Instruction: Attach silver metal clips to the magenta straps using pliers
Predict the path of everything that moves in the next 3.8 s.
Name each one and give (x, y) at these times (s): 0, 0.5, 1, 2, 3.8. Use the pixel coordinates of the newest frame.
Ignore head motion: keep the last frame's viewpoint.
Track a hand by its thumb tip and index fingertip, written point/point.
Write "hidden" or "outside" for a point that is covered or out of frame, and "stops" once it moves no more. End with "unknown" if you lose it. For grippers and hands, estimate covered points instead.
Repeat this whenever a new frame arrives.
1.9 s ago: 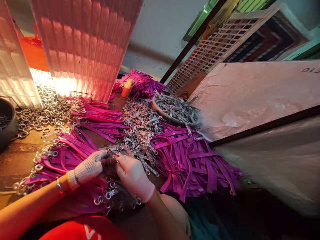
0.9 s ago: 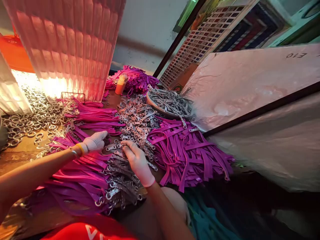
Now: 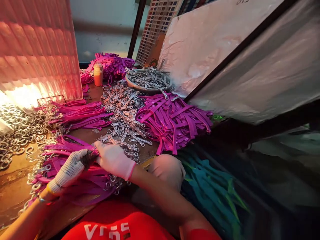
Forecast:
right hand: (97, 157)/(96, 149) (99, 160)/(103, 155) (115, 148)/(115, 142) (102, 155)/(96, 148) (111, 141)/(106, 138)

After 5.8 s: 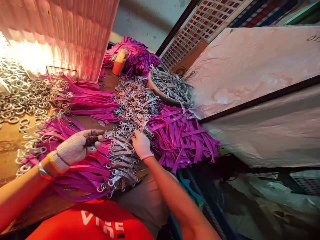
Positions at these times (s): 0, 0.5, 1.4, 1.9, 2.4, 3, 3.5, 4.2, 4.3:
magenta strap: hidden hidden hidden hidden (97, 111) (92, 127) (88, 127) (80, 149) (79, 149)
handful of silver metal rings: (90, 145) (87, 159) (87, 167) hidden hidden hidden hidden hidden hidden
silver metal clip strip: (133, 135) (102, 140) (99, 157) (110, 142) (129, 130) (104, 141) (101, 145) (113, 165) hidden
left hand: (98, 140)/(101, 133) (92, 140)/(100, 147) (99, 157)/(97, 164) (106, 143)/(105, 143) (114, 113)/(114, 113) (103, 145)/(97, 152) (96, 156)/(100, 158) (48, 137)/(53, 139) (47, 139)/(49, 138)
right hand: (134, 137)/(132, 135) (110, 144)/(107, 139) (101, 159)/(93, 152) (110, 144)/(109, 148) (131, 132)/(127, 131) (107, 146)/(103, 141) (102, 151)/(99, 141) (106, 169)/(113, 164) (112, 169)/(117, 161)

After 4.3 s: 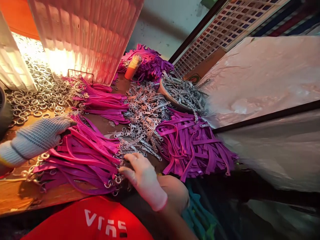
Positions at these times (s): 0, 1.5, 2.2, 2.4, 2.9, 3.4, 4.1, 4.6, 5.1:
magenta strap: hidden hidden (104, 111) (97, 114) (97, 127) (94, 132) (97, 139) hidden hidden
left hand: (67, 130)/(68, 129) (116, 148)/(112, 153) (120, 115)/(122, 114) (119, 124)/(119, 126) (111, 147)/(108, 150) (103, 152)/(104, 156) (74, 131)/(80, 127) (98, 122)/(111, 130) (101, 145)/(99, 139)
right hand: (121, 165)/(126, 159) (116, 151)/(115, 150) (134, 137)/(132, 131) (128, 135)/(123, 130) (117, 146)/(113, 139) (106, 155)/(109, 146) (123, 151)/(130, 152) (156, 126)/(158, 121) (115, 143)/(110, 139)

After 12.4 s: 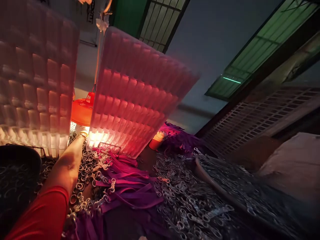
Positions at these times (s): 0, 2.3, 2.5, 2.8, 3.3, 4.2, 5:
handful of silver metal rings: hidden hidden hidden (74, 191) outside outside outside

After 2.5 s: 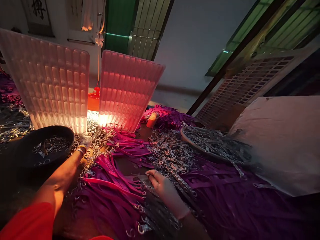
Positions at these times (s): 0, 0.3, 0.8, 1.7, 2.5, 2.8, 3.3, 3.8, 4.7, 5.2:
magenta strap: hidden hidden hidden hidden hidden hidden (136, 154) (142, 152) (145, 164) (145, 170)
handful of silver metal rings: hidden (99, 139) (135, 182) (121, 181) (127, 189) (126, 185) hidden hidden hidden hidden
silver metal clip strip: hidden hidden (143, 175) (136, 170) (140, 180) (154, 169) (160, 167) (158, 167) (143, 175) (144, 190)
right hand: (149, 176)/(145, 175) (143, 172)/(138, 172) (144, 178)/(141, 169) (138, 176)/(138, 172) (137, 187)/(136, 189) (154, 170)/(151, 177) (160, 176)/(160, 178) (162, 169)/(157, 167) (145, 181)/(143, 173) (143, 192)/(142, 190)

